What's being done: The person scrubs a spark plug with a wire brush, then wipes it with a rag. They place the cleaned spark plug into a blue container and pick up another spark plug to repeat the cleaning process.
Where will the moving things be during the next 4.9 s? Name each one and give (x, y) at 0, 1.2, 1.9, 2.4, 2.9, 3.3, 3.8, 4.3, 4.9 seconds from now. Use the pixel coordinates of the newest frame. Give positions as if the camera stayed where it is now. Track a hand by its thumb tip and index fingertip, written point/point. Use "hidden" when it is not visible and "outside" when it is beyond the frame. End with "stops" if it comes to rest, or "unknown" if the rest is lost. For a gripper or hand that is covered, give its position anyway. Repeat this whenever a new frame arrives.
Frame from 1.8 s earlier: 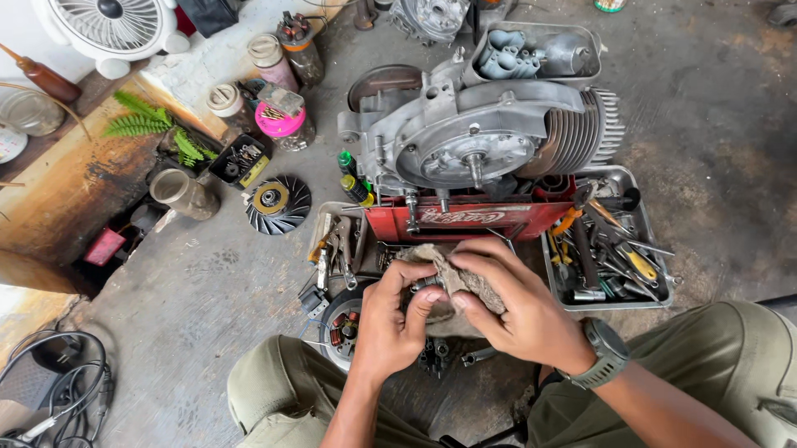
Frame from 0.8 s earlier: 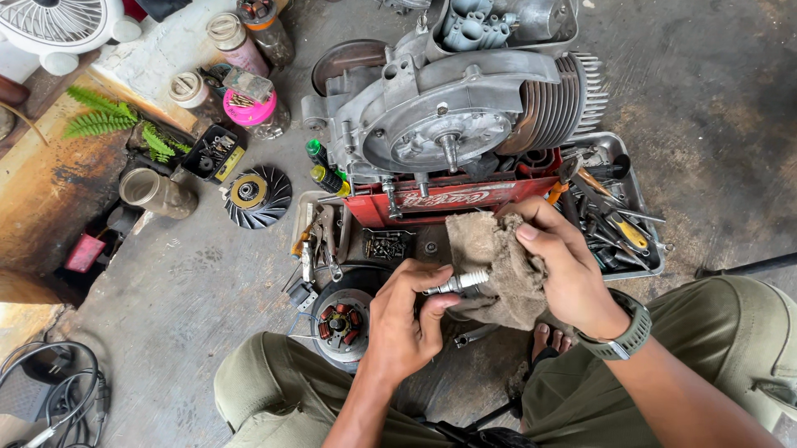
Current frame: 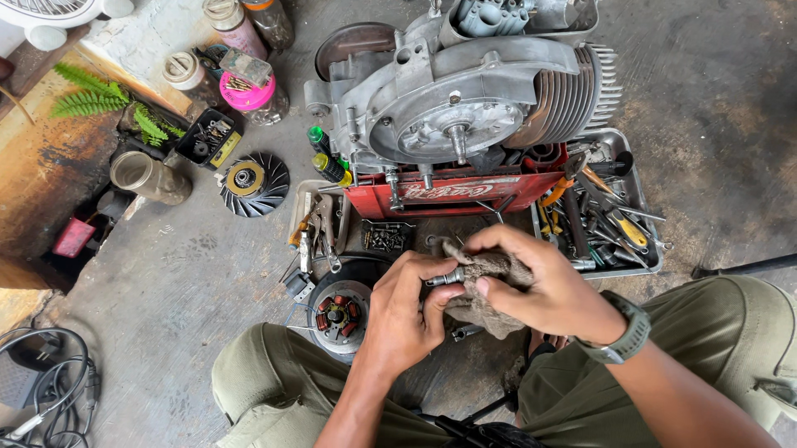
spark plug: (448, 277) (465, 283) (458, 279) (449, 278) (455, 282) (458, 279) (460, 277) (458, 271) (463, 269)
dirty beige rag: (488, 289) (514, 291) (493, 303) (484, 310) (491, 312) (491, 310) (487, 303) (497, 292) (509, 283)
left hand: (455, 283)/(448, 266) (459, 289)/(460, 274) (462, 288)/(457, 268) (457, 276)/(456, 265) (456, 278)/(458, 269) (455, 274)/(457, 263) (445, 268)/(459, 243) (461, 282)/(449, 231) (461, 284)/(454, 228)
right hand: (479, 284)/(466, 249) (490, 286)/(478, 271) (488, 268)/(466, 267) (488, 289)/(464, 291) (489, 284)/(467, 296) (490, 280)/(467, 290) (486, 271)/(476, 261) (482, 276)/(473, 259) (490, 276)/(477, 266)

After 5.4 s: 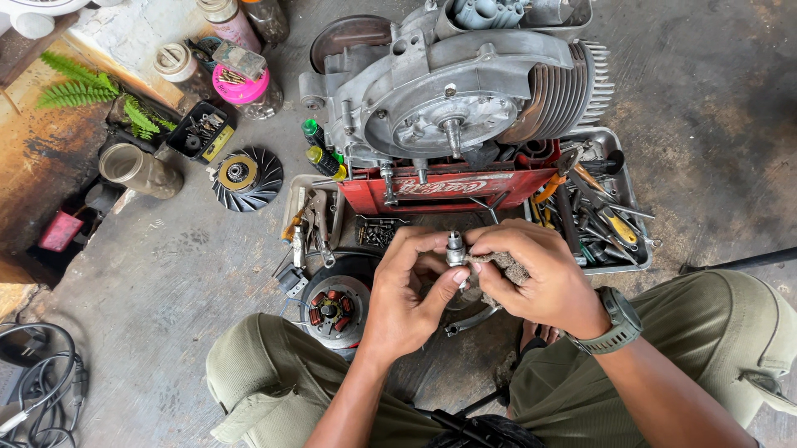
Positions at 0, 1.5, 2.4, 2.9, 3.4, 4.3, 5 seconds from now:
dirty beige rag: (496, 271) (472, 288) (478, 282) (476, 296) (479, 296) (496, 307) (500, 292)
left hand: (457, 273)/(449, 239) (454, 268)/(443, 240) (444, 256)/(449, 245) (444, 257)/(450, 247) (452, 258)/(454, 249) (462, 266)/(465, 240) (450, 265)/(451, 250)
right hand: (481, 258)/(473, 252) (470, 259)/(466, 262) (474, 266)/(466, 235) (473, 269)/(468, 252) (468, 268)/(471, 258) (479, 264)/(480, 251) (486, 243)/(464, 234)

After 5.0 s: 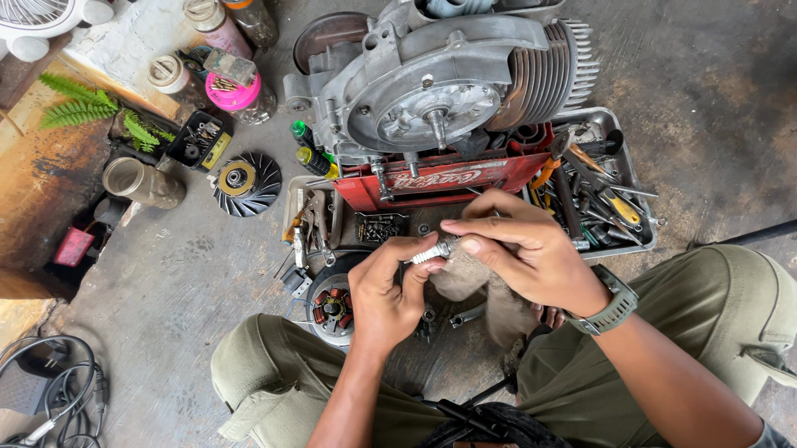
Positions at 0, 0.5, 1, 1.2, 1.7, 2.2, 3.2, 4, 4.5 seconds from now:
spark plug: (435, 253) (425, 242) (428, 242) (429, 242) (438, 232) (444, 224) (468, 223) (464, 235) (465, 238)
dirty beige rag: (483, 281) (448, 276) (447, 270) (444, 273) (460, 275) (448, 263) (407, 262) (419, 266) (433, 256)
left hand: (436, 257)/(436, 242) (421, 252)/(418, 235) (424, 250)/(421, 240) (429, 250)/(423, 238) (447, 250)/(436, 224) (443, 248)/(443, 228) (375, 242)/(377, 237) (398, 238)/(409, 230) (431, 253)/(442, 240)
right hand: (467, 233)/(445, 225) (466, 262)/(465, 240) (462, 255)/(452, 247) (457, 254)/(446, 247) (467, 249)/(461, 229) (454, 246)/(453, 219) (482, 226)/(467, 213) (474, 235)/(463, 226) (468, 239)/(454, 232)

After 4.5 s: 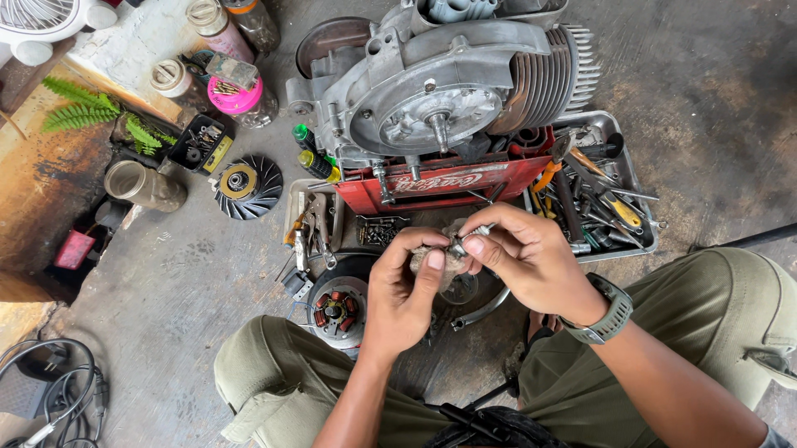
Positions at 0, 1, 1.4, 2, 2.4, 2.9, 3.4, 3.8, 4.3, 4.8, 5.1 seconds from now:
spark plug: (468, 240) (469, 231) (475, 224) (465, 228) (463, 240) (467, 252) (472, 248) (464, 269) (472, 254) (469, 241) (474, 236)
dirty beige rag: (436, 259) (432, 241) (441, 259) (443, 254) (443, 265) (440, 270) (439, 275) (445, 280) (445, 271) (432, 279) (415, 267)
left hand: (435, 256)/(446, 243) (445, 256)/(442, 221) (432, 252)/(421, 243) (444, 251)/(436, 229) (443, 255)/(438, 242) (449, 261)/(437, 268) (453, 264)/(438, 268) (447, 266)/(434, 273) (449, 258)/(432, 270) (414, 240)/(423, 233) (408, 243)/(419, 236)
right hand: (471, 241)/(457, 234) (469, 233)/(460, 224) (476, 225)/(470, 221) (483, 228)/(480, 230) (469, 242)/(462, 242) (469, 253)/(467, 249) (472, 250)/(471, 247) (468, 271)/(467, 269) (472, 255)/(478, 250) (476, 245)/(477, 237) (478, 243)/(475, 226)

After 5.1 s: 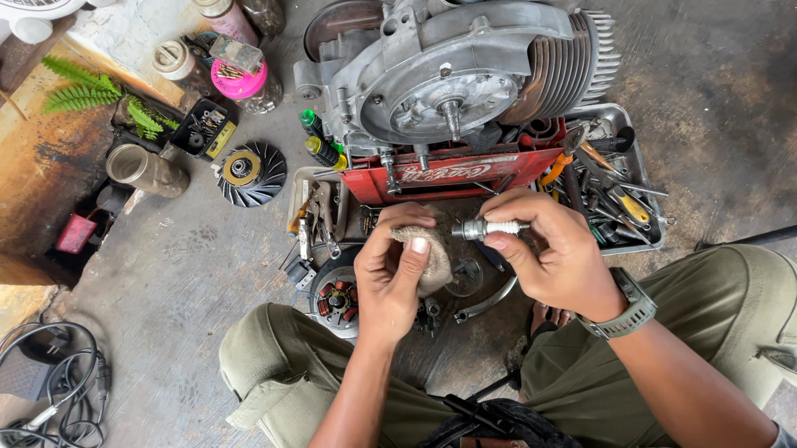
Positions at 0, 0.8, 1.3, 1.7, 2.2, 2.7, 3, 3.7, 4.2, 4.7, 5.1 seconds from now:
spark plug: (488, 228) (467, 246) (464, 257) (479, 243) (471, 248) (465, 253) (468, 258) (468, 255) (492, 225) (498, 229) (487, 246)
dirty beige rag: (427, 258) (453, 260) (446, 258) (453, 265) (456, 262) (451, 263) (452, 266) (446, 261) (417, 249) (449, 268) (443, 255)
left hand: (421, 233)/(431, 226) (447, 244)/(448, 257) (446, 246)/(442, 258) (445, 241)/(457, 237) (460, 250)/(450, 253) (459, 252)/(447, 259) (462, 257)/(445, 266) (447, 244)/(445, 246) (384, 228)/(394, 222) (425, 233)/(427, 230) (443, 249)/(431, 230)
right hand: (492, 234)/(490, 217) (471, 252)/(461, 234) (472, 257)/(458, 244) (482, 251)/(479, 229) (480, 250)/(470, 231) (472, 253)/(464, 239) (471, 255)/(465, 241) (477, 254)/(460, 244) (504, 234)/(491, 210) (507, 235)/(486, 213) (505, 247)/(476, 211)

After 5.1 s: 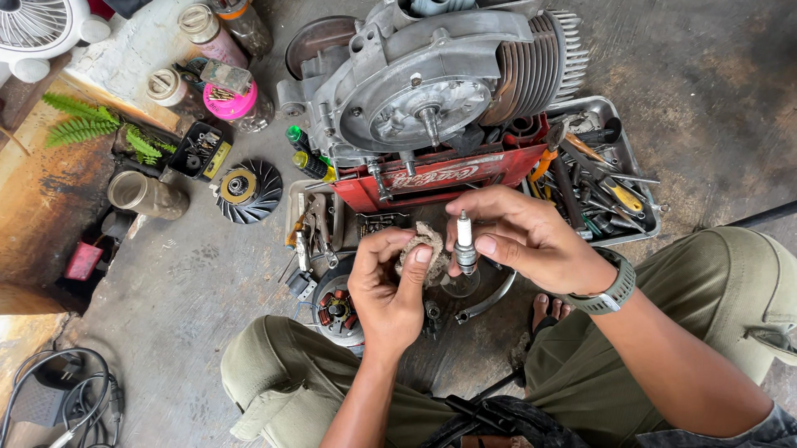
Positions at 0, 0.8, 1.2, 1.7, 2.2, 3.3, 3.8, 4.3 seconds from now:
spark plug: (464, 243) (450, 238) (453, 226) (434, 226) (398, 232) (414, 235) (426, 234) (417, 229)
dirty beige rag: (425, 255) (433, 257) (430, 260) (399, 255) (393, 299) (391, 252) (393, 266) (375, 257)
left hand: (425, 249)/(411, 232) (420, 240)/(427, 229) (438, 249)/(434, 219) (394, 246)/(384, 237) (368, 255)/(358, 252) (391, 255)/(383, 244) (385, 260)/(377, 263) (374, 264)/(363, 257)
right hand: (481, 243)/(451, 210) (463, 248)/(447, 226) (465, 238)/(455, 214) (449, 232)/(440, 214) (417, 231)/(408, 217) (413, 240)/(401, 228) (428, 249)/(424, 231) (417, 251)/(409, 220)

